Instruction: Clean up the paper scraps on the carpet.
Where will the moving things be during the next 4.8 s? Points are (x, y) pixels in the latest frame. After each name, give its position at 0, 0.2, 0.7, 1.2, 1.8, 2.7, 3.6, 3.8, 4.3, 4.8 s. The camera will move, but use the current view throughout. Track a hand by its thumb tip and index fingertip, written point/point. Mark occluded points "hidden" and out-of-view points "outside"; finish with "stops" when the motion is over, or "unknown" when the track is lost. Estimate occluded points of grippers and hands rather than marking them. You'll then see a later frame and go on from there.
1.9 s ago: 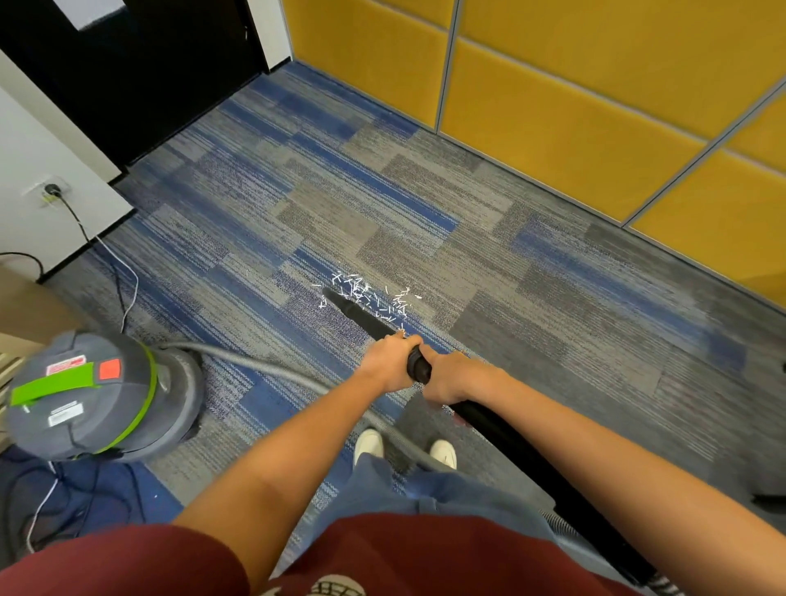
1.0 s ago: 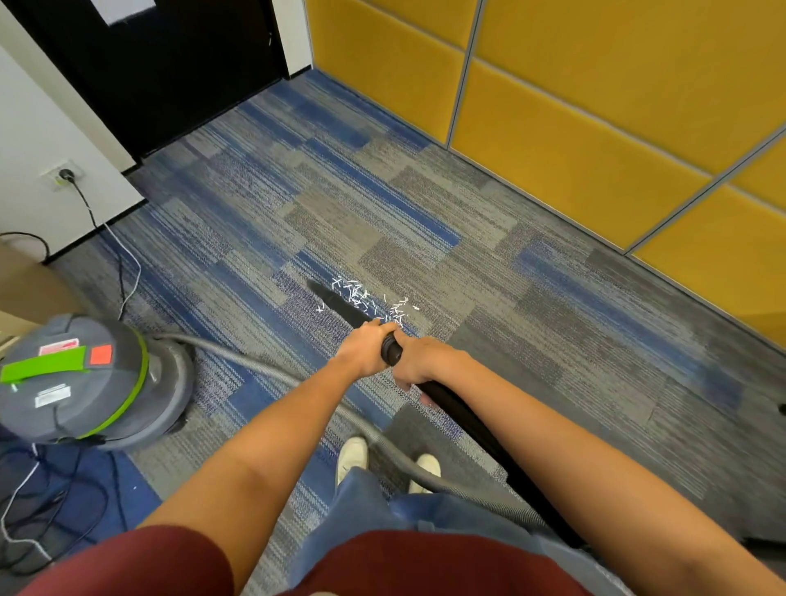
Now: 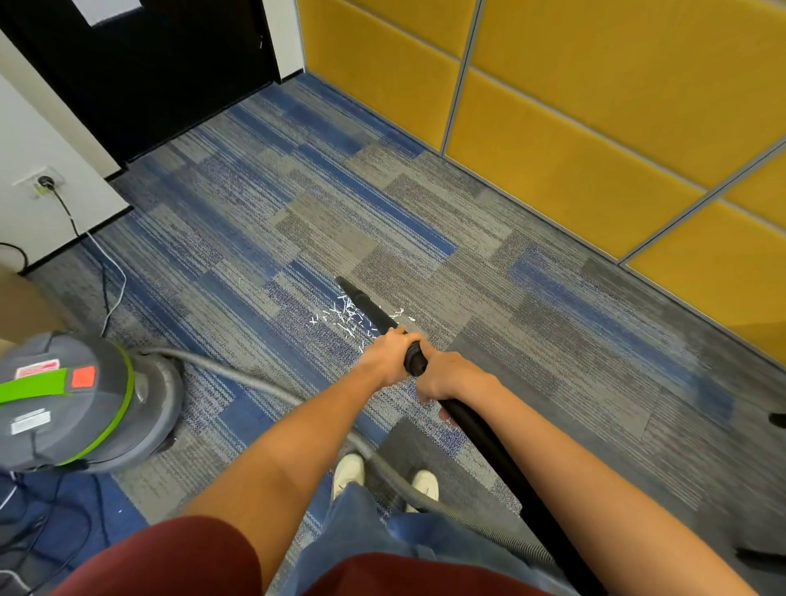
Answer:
black vacuum wand with grey hose: (415, 360) (403, 344) (414, 336) (405, 349) (415, 402) (431, 443) (450, 422) (451, 431) (429, 388) (452, 393)
left hand: (409, 367)/(423, 349) (395, 351)/(411, 332) (410, 351)/(422, 331) (404, 365)/(414, 339) (416, 416)/(411, 386) (421, 450)/(426, 421) (444, 428)/(446, 400) (442, 430)/(444, 408) (422, 415)/(427, 367) (444, 414)/(457, 376)
right hand: (429, 392)/(421, 335) (413, 375)/(408, 323) (416, 367)/(420, 334) (411, 380)/(413, 348) (429, 447)/(418, 393) (451, 484)/(428, 419) (466, 460)/(446, 400) (468, 469)/(442, 403) (429, 424)/(427, 360) (451, 428)/(455, 389)

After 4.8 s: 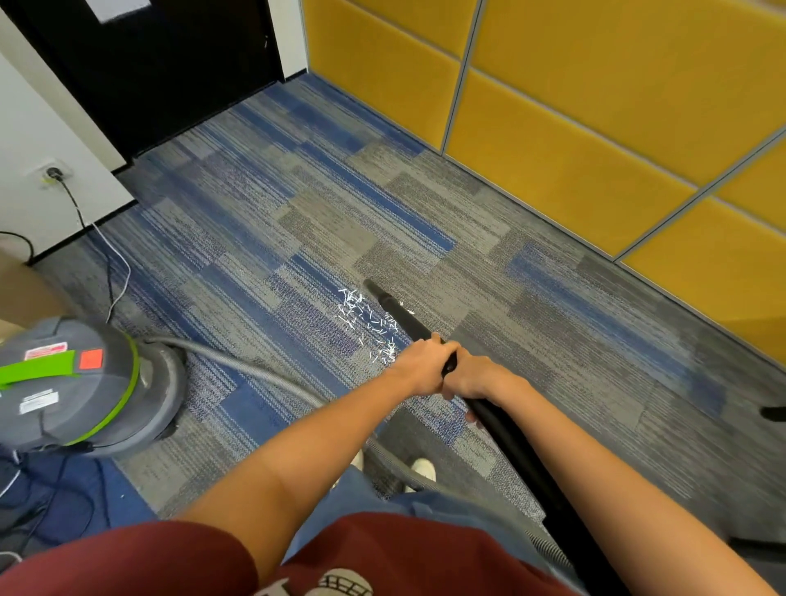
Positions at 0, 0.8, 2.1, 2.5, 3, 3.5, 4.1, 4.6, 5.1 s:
black vacuum wand with grey hose: (450, 364) (430, 381) (484, 387) (490, 398) (464, 396) (469, 387) (463, 371) (500, 414) (484, 401)
left hand: (442, 384)/(454, 350) (429, 401)/(432, 374) (486, 413)/(488, 375) (496, 420)/(492, 384) (466, 411)/(469, 383) (469, 405)/(476, 374) (459, 389)/(465, 367) (492, 425)/(500, 401) (476, 409)/(485, 385)
right hand: (448, 394)/(452, 360) (433, 414)/(435, 379) (487, 410)/(483, 389) (496, 430)/(494, 407) (470, 423)/(471, 399) (475, 412)/(472, 386) (470, 401)/(471, 391) (515, 446)/(511, 422) (507, 433)/(500, 411)

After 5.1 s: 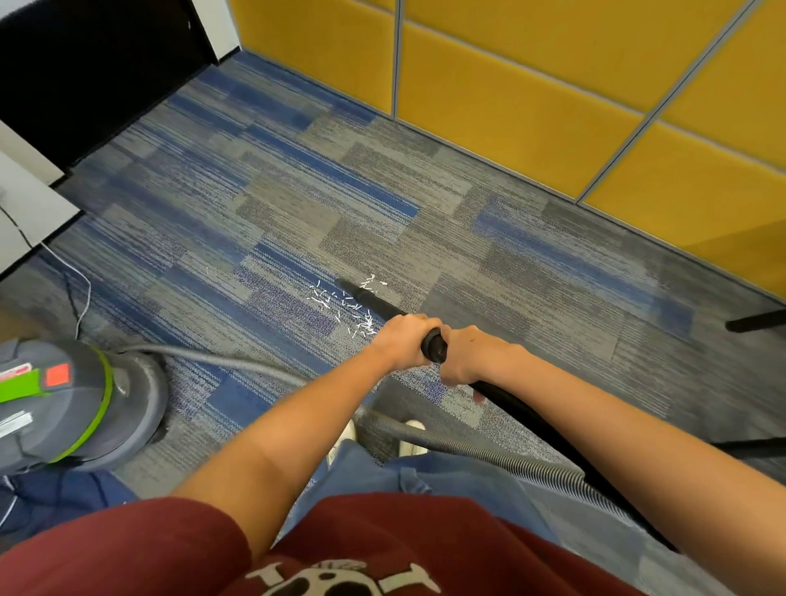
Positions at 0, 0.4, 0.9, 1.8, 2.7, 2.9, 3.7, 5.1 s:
black vacuum wand with grey hose: (435, 347) (404, 340) (391, 350) (445, 334) (472, 357) (487, 360) (518, 368) (487, 386)
left hand: (431, 357)/(439, 333) (403, 352)/(412, 328) (390, 358)/(395, 339) (442, 344)/(445, 324) (467, 366)/(466, 343) (479, 371)/(482, 347) (507, 376)/(513, 355) (482, 389)/(479, 369)
right hand: (452, 370)/(448, 353) (418, 360)/(416, 340) (405, 372)/(401, 349) (474, 358)/(462, 336) (500, 377)/(483, 352) (515, 382)/(497, 349) (543, 390)/(528, 358) (516, 409)/(500, 379)

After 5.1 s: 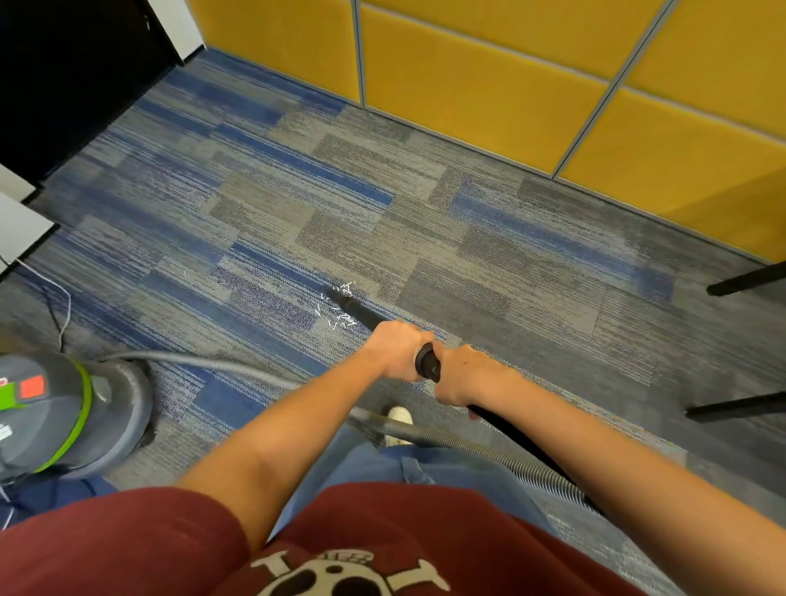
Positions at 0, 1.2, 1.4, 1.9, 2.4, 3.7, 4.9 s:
black vacuum wand with grey hose: (429, 362) (397, 399) (410, 404) (451, 380) (429, 380) (436, 402) (487, 406)
left hand: (427, 367)/(426, 347) (399, 407)/(395, 381) (415, 415)/(411, 387) (458, 398)/(455, 358) (441, 400)/(433, 361) (441, 410)/(432, 382) (487, 409)/(482, 385)
right hand: (449, 382)/(438, 355) (400, 433)/(399, 397) (419, 438)/(413, 388) (465, 414)/(460, 376) (444, 413)/(438, 365) (460, 449)/(451, 403) (518, 447)/(493, 382)

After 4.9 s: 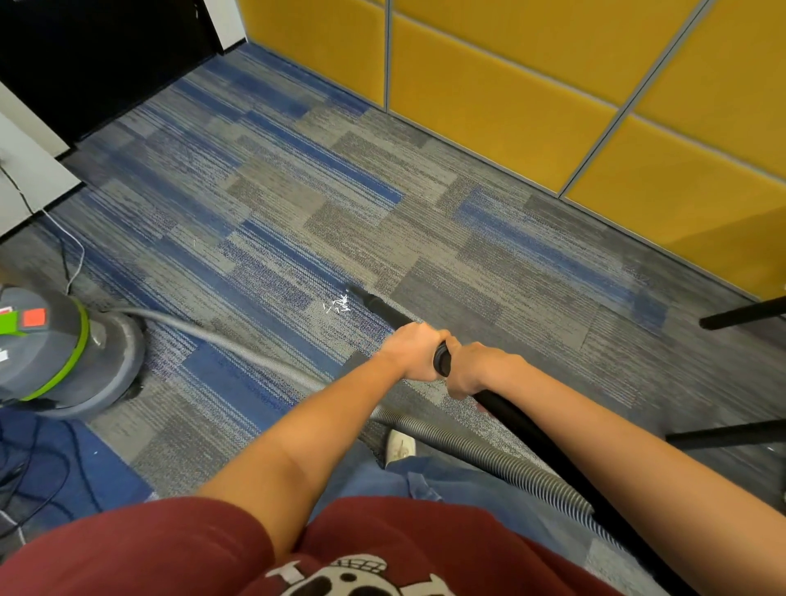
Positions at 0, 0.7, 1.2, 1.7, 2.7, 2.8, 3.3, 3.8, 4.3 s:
black vacuum wand with grey hose: (443, 360) (434, 381) (464, 390) (468, 354) (474, 355) (472, 353) (461, 347) (455, 355) (426, 352)
left hand: (444, 366)/(445, 346) (433, 386)/(428, 366) (464, 396)/(458, 373) (476, 365)/(472, 336) (479, 366)/(470, 342) (476, 363)/(467, 338) (467, 359)/(462, 339) (459, 366)/(455, 345) (430, 362)/(428, 345)
right hand: (462, 392)/(452, 338) (460, 414)/(434, 352) (491, 424)/(465, 365) (521, 381)/(501, 368) (521, 382)/(486, 339) (518, 379)/(481, 336) (503, 374)/(490, 356) (500, 384)/(474, 345) (449, 376)/(430, 328)

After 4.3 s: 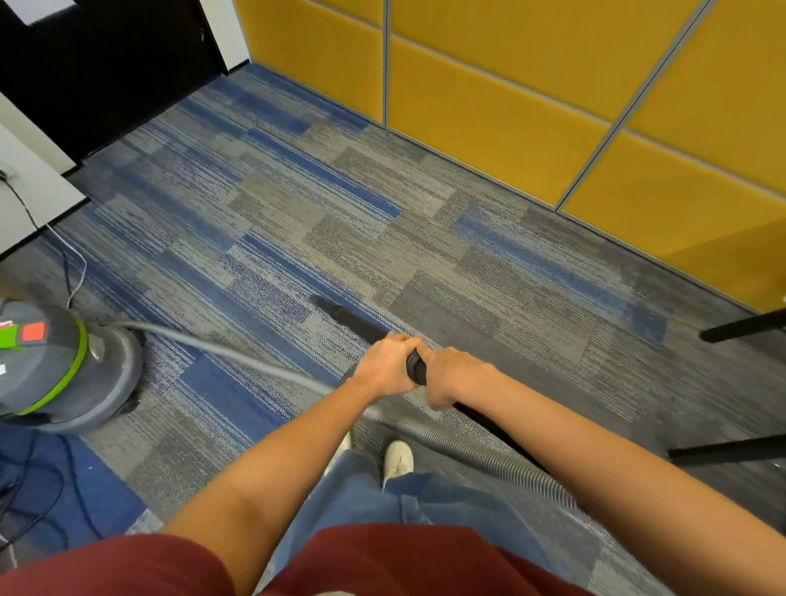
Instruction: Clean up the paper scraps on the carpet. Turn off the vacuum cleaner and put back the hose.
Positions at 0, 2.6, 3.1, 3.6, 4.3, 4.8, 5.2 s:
black vacuum wand with grey hose: (418, 367) outside outside outside outside outside outside
right hand: (439, 392)/(421, 343) outside outside outside outside outside outside

